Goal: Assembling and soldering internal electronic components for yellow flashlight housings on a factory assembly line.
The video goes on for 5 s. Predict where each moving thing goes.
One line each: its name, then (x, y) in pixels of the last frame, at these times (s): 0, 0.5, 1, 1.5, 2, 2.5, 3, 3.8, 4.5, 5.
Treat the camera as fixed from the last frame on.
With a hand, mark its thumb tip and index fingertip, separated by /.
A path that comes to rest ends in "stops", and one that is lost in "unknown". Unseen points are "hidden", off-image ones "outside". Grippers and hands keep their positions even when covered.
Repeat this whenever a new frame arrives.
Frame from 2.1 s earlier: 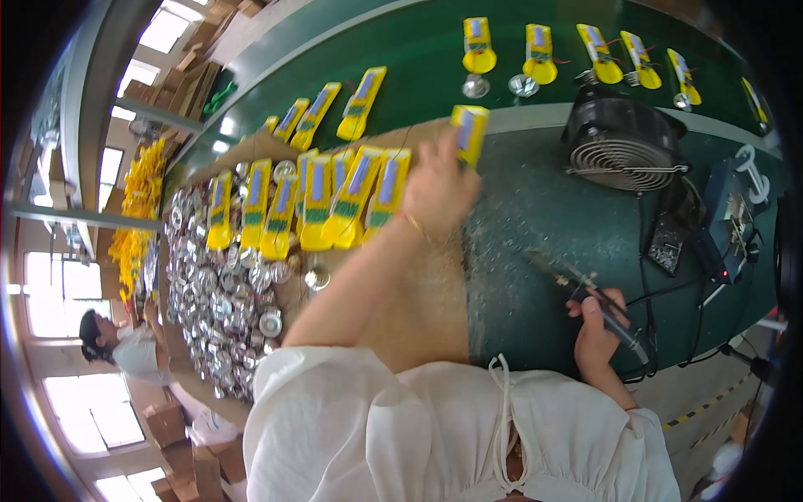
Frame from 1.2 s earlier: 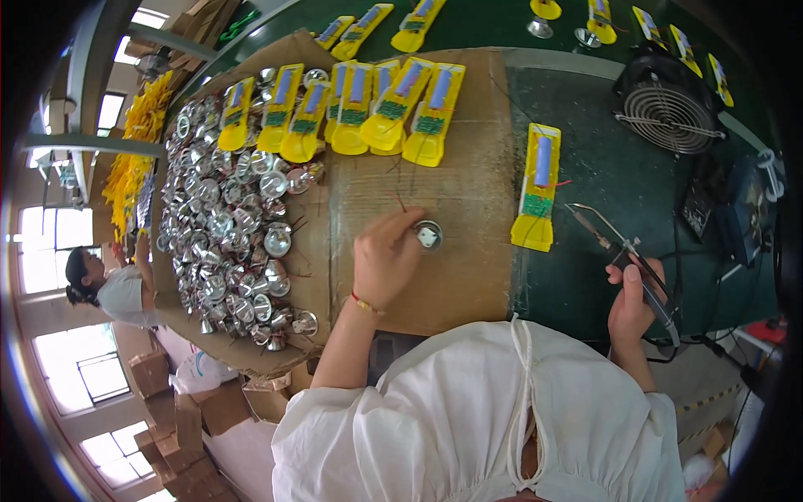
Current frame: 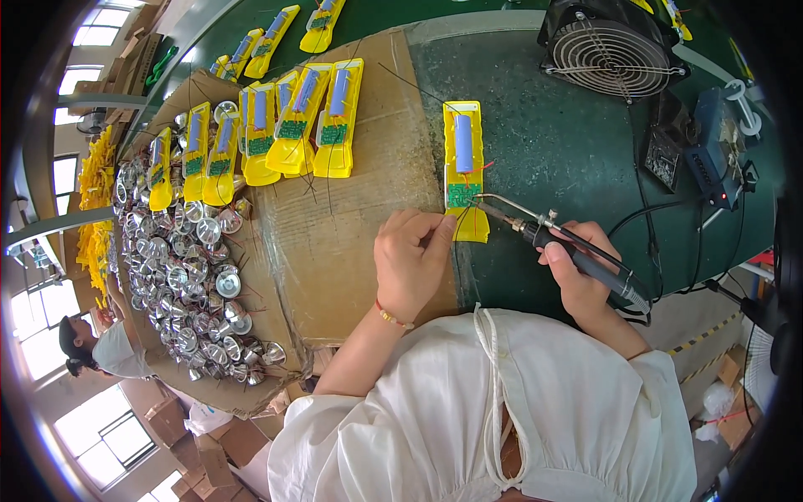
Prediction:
soldering iron with solder feeder: (576, 257) (577, 257) (578, 257) (577, 257) (575, 261) (575, 256) (574, 256) (572, 252) (578, 249) (606, 234)
right hand: (548, 243)/(557, 233) (553, 245)/(561, 234) (551, 243)/(559, 233) (548, 246)/(557, 233) (545, 253)/(555, 239) (552, 248)/(558, 235) (549, 247)/(554, 235) (541, 239)/(548, 228) (551, 233)/(554, 222) (586, 221)/(590, 211)

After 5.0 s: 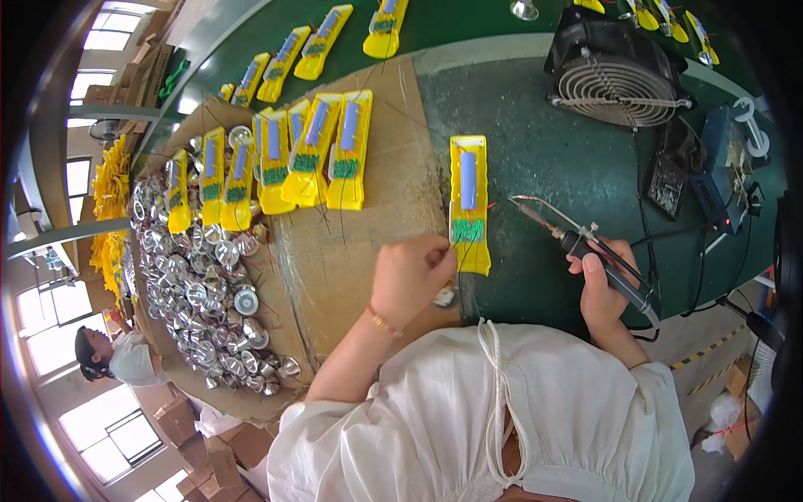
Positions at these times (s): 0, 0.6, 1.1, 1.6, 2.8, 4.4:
soldering iron with solder feeder: (605, 267) (611, 260) (622, 247) (609, 280) (573, 276) (588, 280)
yellow flashlight housing with battery: (469, 206) outside stops
yellow flashlight housing with battery: (386, 25) (404, 34) (477, 197) stops
silver reflector with wires: (444, 296) (446, 27) stops
left hand: (452, 250)/(447, 252) (419, 57)/(400, 26) (314, 239)/(294, 221) (361, 258)/(358, 251) (455, 245)/(449, 246) (466, 237)/(459, 234)
right hand: (586, 255)/(591, 243) (588, 241)/(592, 235) (607, 233)/(605, 221) (583, 264)/(585, 250) (543, 259)/(548, 251) (563, 265)/(569, 254)

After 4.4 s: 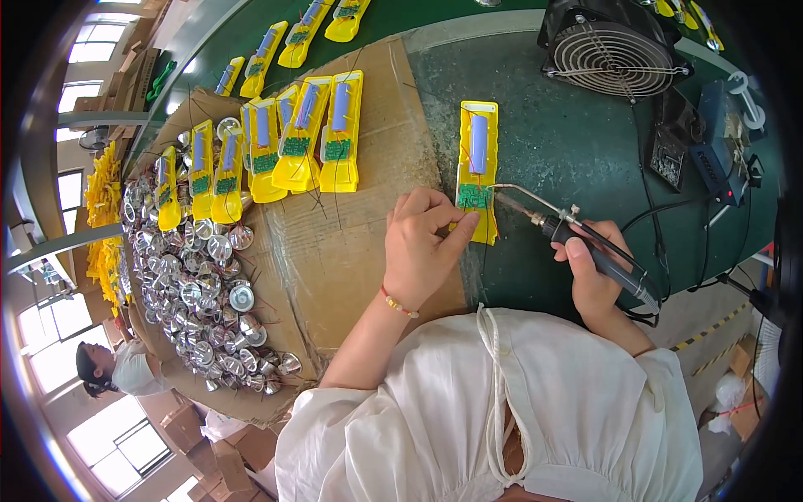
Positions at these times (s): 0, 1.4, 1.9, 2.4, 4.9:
soldering iron with solder feeder: (595, 254) (621, 231) (618, 245) (617, 248) (581, 269)
silver reflector with wires: hidden hidden (248, 252) (381, 235) (436, 259)
left hand: (466, 215)/(459, 213) (358, 223)/(310, 196) (268, 240)/(238, 235) (351, 263)/(317, 244) (465, 248)/(459, 235)
right hand: (568, 239)/(573, 227) (606, 214)/(604, 204) (597, 226)/(596, 215) (602, 231)/(601, 220) (554, 257)/(563, 244)

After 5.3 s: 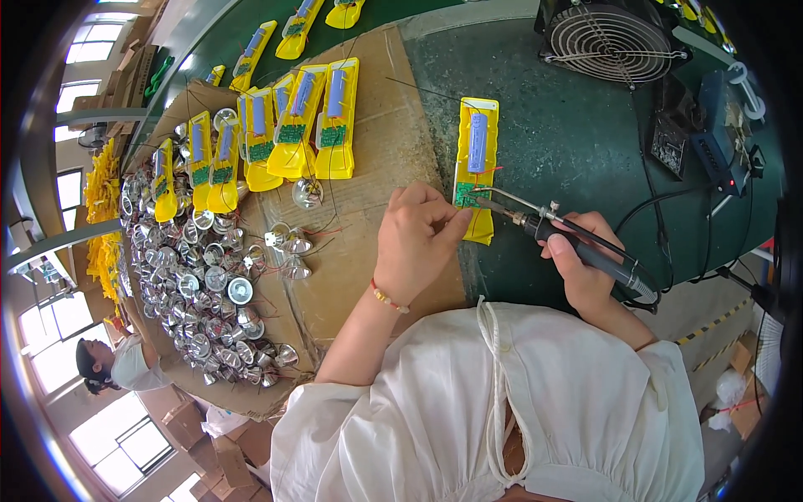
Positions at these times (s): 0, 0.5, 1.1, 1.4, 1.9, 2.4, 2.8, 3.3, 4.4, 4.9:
soldering iron with solder feeder: (582, 250) (587, 249) (595, 252) (602, 247) (621, 224) (615, 228) (623, 215) (623, 247) (601, 265) (592, 261)
yellow flashlight housing with battery: (476, 169) (476, 169) (476, 169) (474, 172) (479, 115) outside stops
yellow flashlight housing with battery: (346, 8) (346, 8) (346, 8) (346, 8) (346, 8) outside (477, 157) (485, 182) stops
silver reflector with wires: hidden hidden hidden hidden (451, 195) outside stops
right hand: (550, 234)/(557, 223) (555, 230)/(558, 221) (568, 239)/(574, 224) (580, 229)/(583, 218) (604, 207)/(605, 199) (593, 208)/(593, 203) (608, 198)/(604, 191) (605, 228)/(603, 214) (576, 250)/(580, 239) (562, 246)/(567, 236)

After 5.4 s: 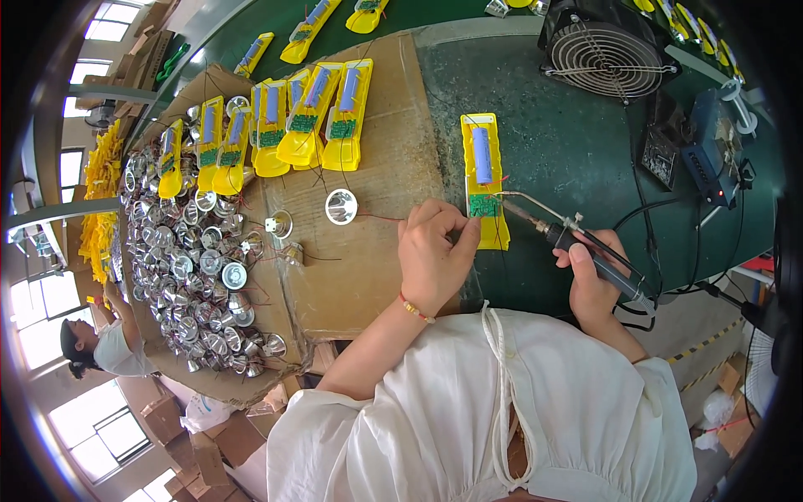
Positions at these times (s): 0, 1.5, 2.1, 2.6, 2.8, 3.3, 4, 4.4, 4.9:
soldering iron with solder feeder: (593, 259) (620, 228) (611, 248) (576, 256) (568, 252) (577, 253) (571, 241) (585, 242) (605, 231)
yellow flashlight housing with battery: (368, 11) (471, 109) (471, 162) (471, 162) (471, 162) (471, 162) (471, 162) (471, 162) (439, 6)
silver reflector with wires: (341, 206) (341, 206) (392, 227) (438, 246) (439, 248) (440, 248) (437, 246) (438, 244) (420, 65)
left hand: (473, 222)/(467, 229) (469, 165)/(474, 106) (387, 215)/(383, 211) (449, 203)/(444, 205) (451, 205)/(446, 207) (451, 203)/(445, 207) (456, 193)/(445, 204) (454, 192)/(444, 201) (417, 27)/(406, 30)
right hand: (572, 244)/(576, 234) (602, 204)/(598, 199) (592, 232)/(594, 225) (544, 242)/(553, 232) (539, 239)/(548, 230) (548, 234)/(552, 225) (538, 222)/(543, 217) (559, 223)/(563, 214) (580, 210)/(583, 205)

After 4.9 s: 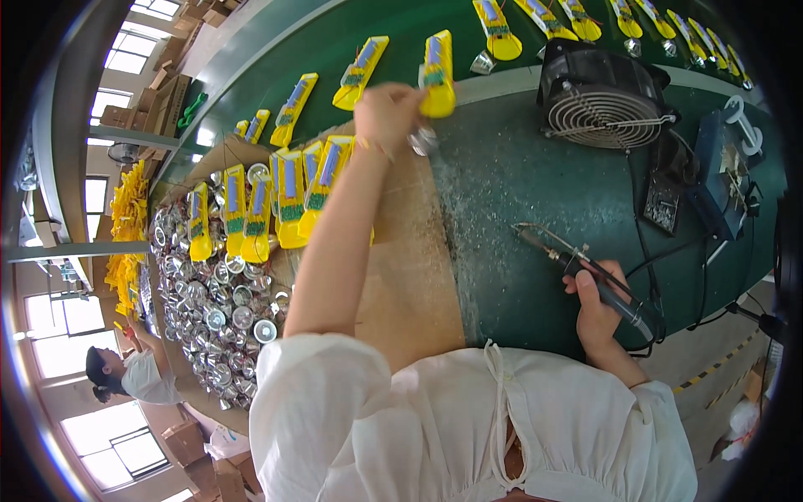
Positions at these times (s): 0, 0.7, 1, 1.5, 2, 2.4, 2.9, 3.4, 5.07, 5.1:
soldering iron with solder feeder: (604, 289) (608, 283) (611, 284) (594, 314) (568, 309) (567, 303) (581, 305) (585, 310) stops
yellow flashlight housing with battery: (437, 73) (431, 53) (431, 53) (431, 53) (431, 53) hidden hidden hidden hidden hidden
yellow flashlight housing with battery: (360, 72) (465, 202) (472, 233) stops
silver reflector with wires: (423, 141) (408, 81) (408, 81) (408, 81) (408, 81) (408, 81) (408, 81) (408, 81) hidden hidden
silver reflector with wires: (318, 316) (318, 316) hidden hidden hidden hidden hidden (425, 301) hidden hidden
left hand: (418, 96)/(408, 98) (478, 245)/(467, 193) (374, 304)/(367, 278) (384, 295)/(376, 290) (458, 260)/(450, 261) (457, 260)/(449, 261) (449, 266)/(441, 258) (426, 264)/(422, 259) (459, 319)/(461, 307) (460, 318)/(461, 307)
right hand: (579, 271)/(583, 264) (592, 263)/(591, 255) (595, 267)/(594, 258) (571, 303)/(577, 289) (536, 297)/(544, 286) (535, 289)/(542, 280) (558, 293)/(562, 281) stops

